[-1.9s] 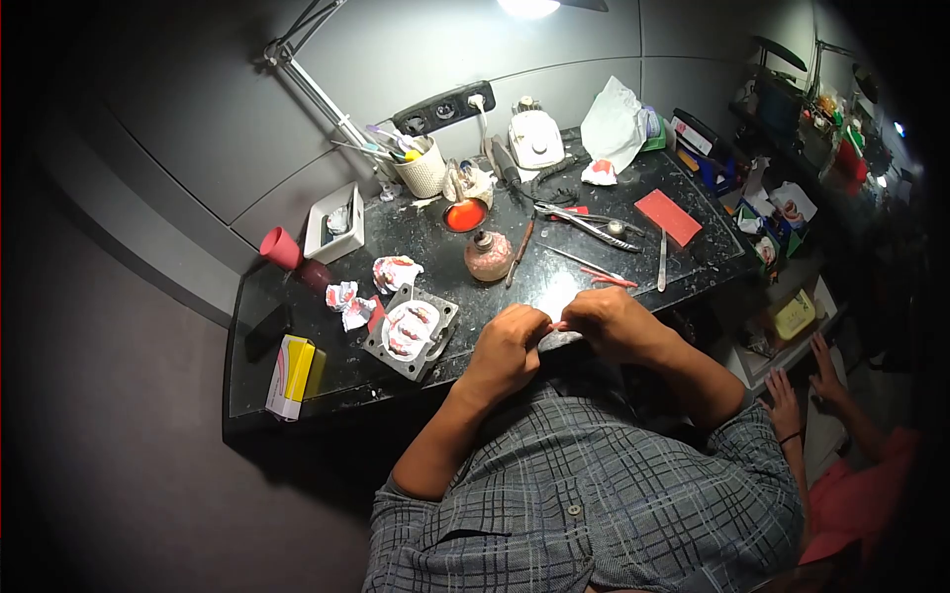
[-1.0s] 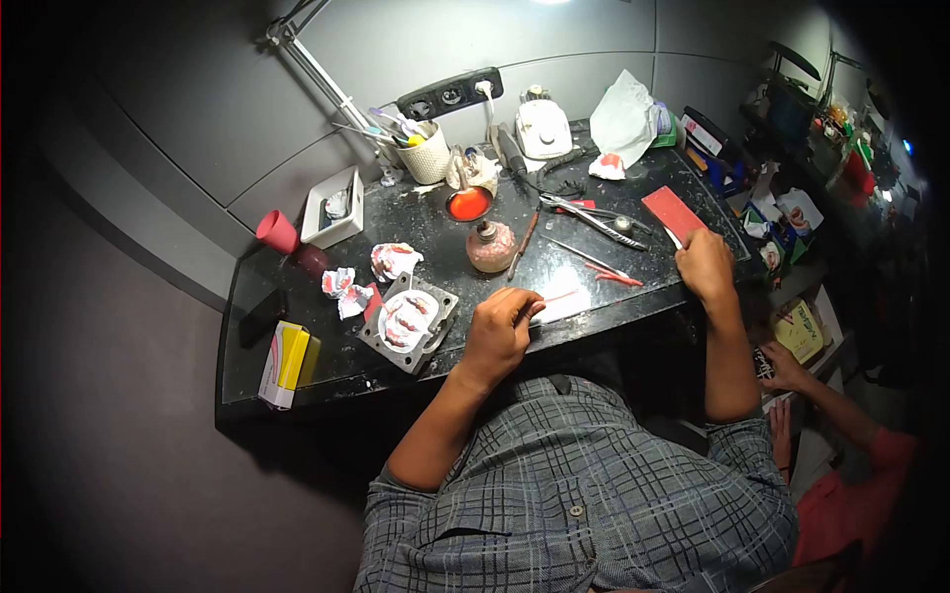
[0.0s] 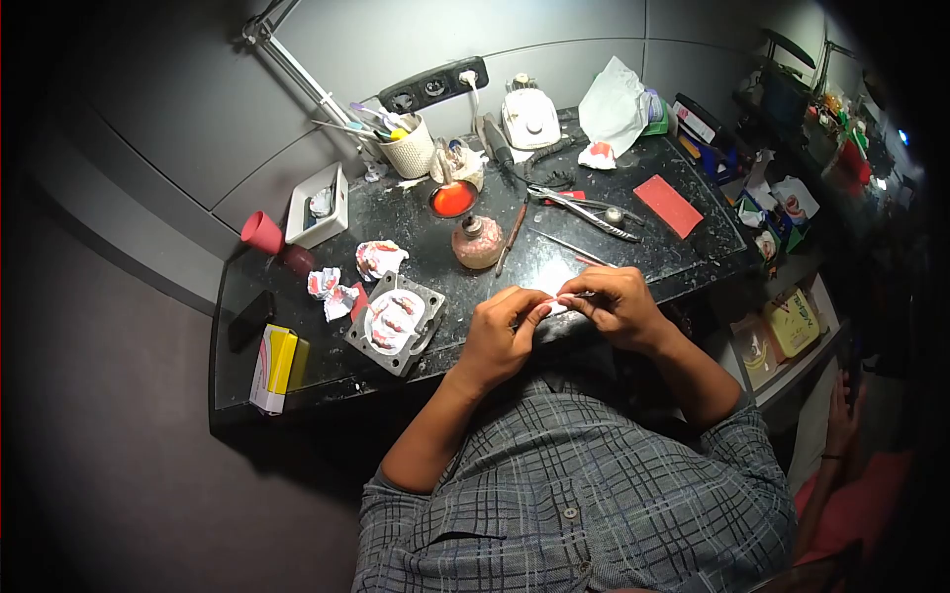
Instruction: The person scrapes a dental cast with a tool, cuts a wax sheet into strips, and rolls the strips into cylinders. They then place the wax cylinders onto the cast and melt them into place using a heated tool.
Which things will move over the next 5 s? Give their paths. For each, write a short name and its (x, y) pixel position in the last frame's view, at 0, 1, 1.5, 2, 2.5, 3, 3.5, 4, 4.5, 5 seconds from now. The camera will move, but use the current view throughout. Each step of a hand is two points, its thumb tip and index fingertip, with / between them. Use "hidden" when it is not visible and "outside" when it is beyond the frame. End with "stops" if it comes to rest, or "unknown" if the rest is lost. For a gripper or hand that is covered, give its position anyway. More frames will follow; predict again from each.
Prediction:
flat metal knife: hidden hidden (581, 280) (589, 295) (583, 301) (581, 300) (591, 296) (635, 253) stops
rolled pink wax strip: (555, 301) (551, 297) (553, 296) (558, 298) (556, 298) (556, 298) (552, 297) (535, 300) (356, 346) (453, 345)
left hand: (546, 301)/(545, 297) (536, 300)/(539, 298) (545, 298)/(540, 292) (542, 296)/(538, 293) (543, 296)/(539, 293) (544, 297)/(540, 294) (544, 297)/(540, 295) (542, 311)/(529, 295) (356, 351)/(352, 338) (450, 345)/(447, 344)
right hand: (563, 302)/(561, 292) (570, 287)/(568, 280) (567, 284)/(573, 280) (593, 298)/(592, 294) (585, 309)/(592, 309) (586, 307)/(590, 310) (602, 308)/(604, 306) (623, 255)/(625, 246) (585, 284)/(586, 280) (472, 346)/(461, 336)

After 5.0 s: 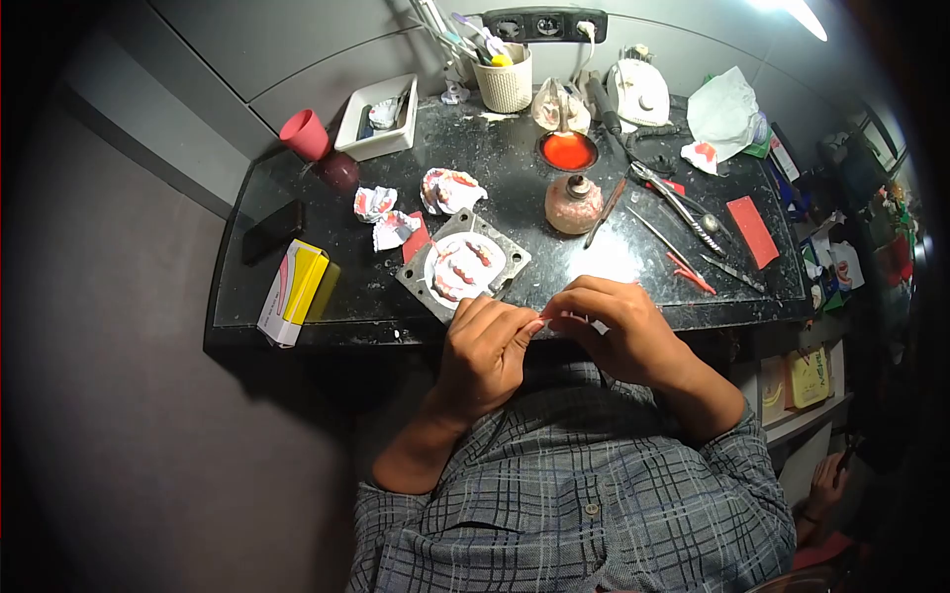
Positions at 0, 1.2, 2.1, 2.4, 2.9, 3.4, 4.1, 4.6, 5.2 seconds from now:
rolled pink wax strip: (542, 319) (469, 276) (473, 281) (472, 284) (474, 287) (477, 289) (484, 297) (487, 293) (488, 288)
left hand: (538, 317)/(534, 315) (483, 325)/(458, 277) (480, 316)/(467, 287) (483, 318)/(470, 284) stops
right hand: (562, 326)/(555, 311) (501, 298)/(496, 281) (502, 304)/(495, 286) (505, 306)/(492, 286) (513, 321)/(497, 296) (510, 325)/(495, 295) (509, 348)/(488, 292) (613, 301)/(613, 283) (509, 334)/(488, 291)

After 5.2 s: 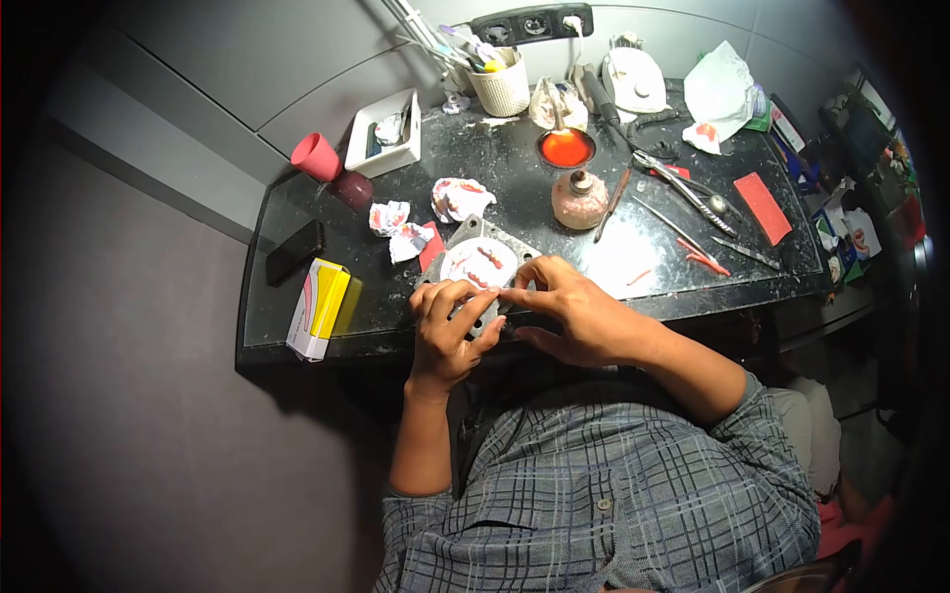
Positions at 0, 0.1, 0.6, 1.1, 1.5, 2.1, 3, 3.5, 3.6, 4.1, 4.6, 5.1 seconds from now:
square metal flask with white dental cast: (479, 273) (479, 273) (479, 273) (479, 273) (479, 273) (479, 277) (511, 255) (527, 263) stops
thin metal wax spatula: (668, 227) (668, 227) (668, 227) (668, 227) (668, 227) (668, 224) (672, 128) (648, 141) (655, 142) (647, 158) (642, 163) (579, 228)
rolled pink wax strip: (493, 289) (492, 291) (486, 295) (485, 294) (494, 293) (539, 274) stops
left hand: (499, 316)/(491, 290) (499, 316)/(491, 290) (501, 314)/(472, 284) (499, 315)/(478, 288) (497, 313)/(480, 289) (502, 317)/(429, 246) (524, 295)/(474, 212) (537, 309)/(492, 217) (535, 306)/(493, 218) (540, 311)/(492, 218) stops
right hand: (526, 333)/(501, 293) (527, 333)/(500, 295) (530, 328)/(503, 293) (523, 328)/(500, 292) (526, 333)/(499, 293) (674, 229)/(678, 221) (671, 128)/(666, 124) (638, 140)/(633, 133) (657, 137)/(649, 134) (644, 150)/(637, 148) (645, 155)/(637, 154) (574, 222)/(570, 225)

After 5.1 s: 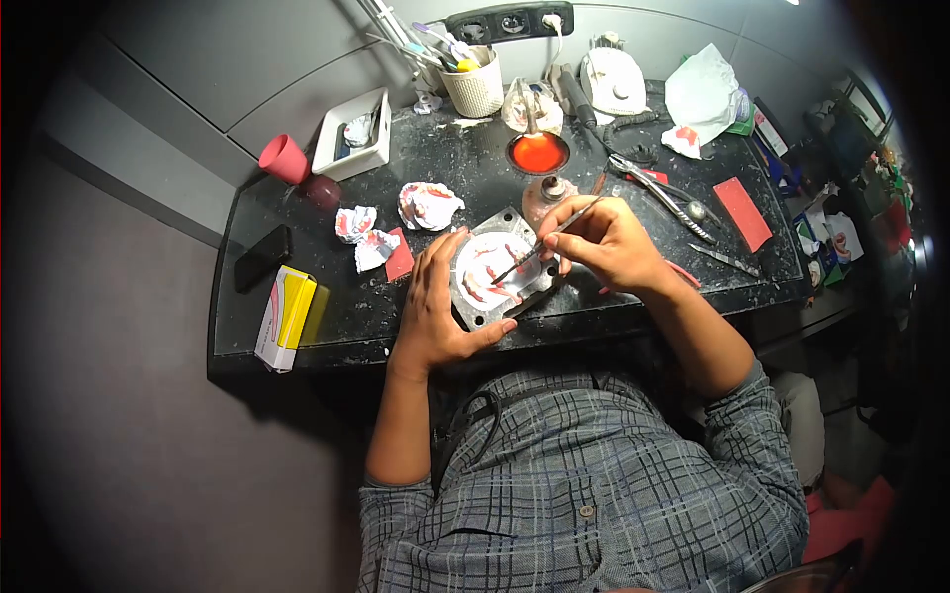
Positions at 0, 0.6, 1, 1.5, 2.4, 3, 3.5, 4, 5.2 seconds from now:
square metal flask with white dental cast: (497, 271) (496, 271) (495, 271) (494, 270) (489, 267) (481, 269) (466, 258) (469, 260) (371, 233)
thin metal wax spatula: (551, 237) (549, 239) (549, 240) (548, 240) (620, 166) (616, 170) (570, 225) (553, 237) (628, 155)
rolled pink wax strip: (506, 294) (506, 294) (506, 294) (506, 294) (506, 294) (499, 285) (484, 271) (479, 275) hidden
right hand: (546, 232)/(541, 234) (539, 240)/(535, 242) (540, 241)/(536, 243) (538, 242)/(534, 244) (618, 162)/(610, 159) (618, 165)/(610, 163) (579, 221)/(567, 211) (558, 234)/(548, 228) (631, 150)/(622, 146)

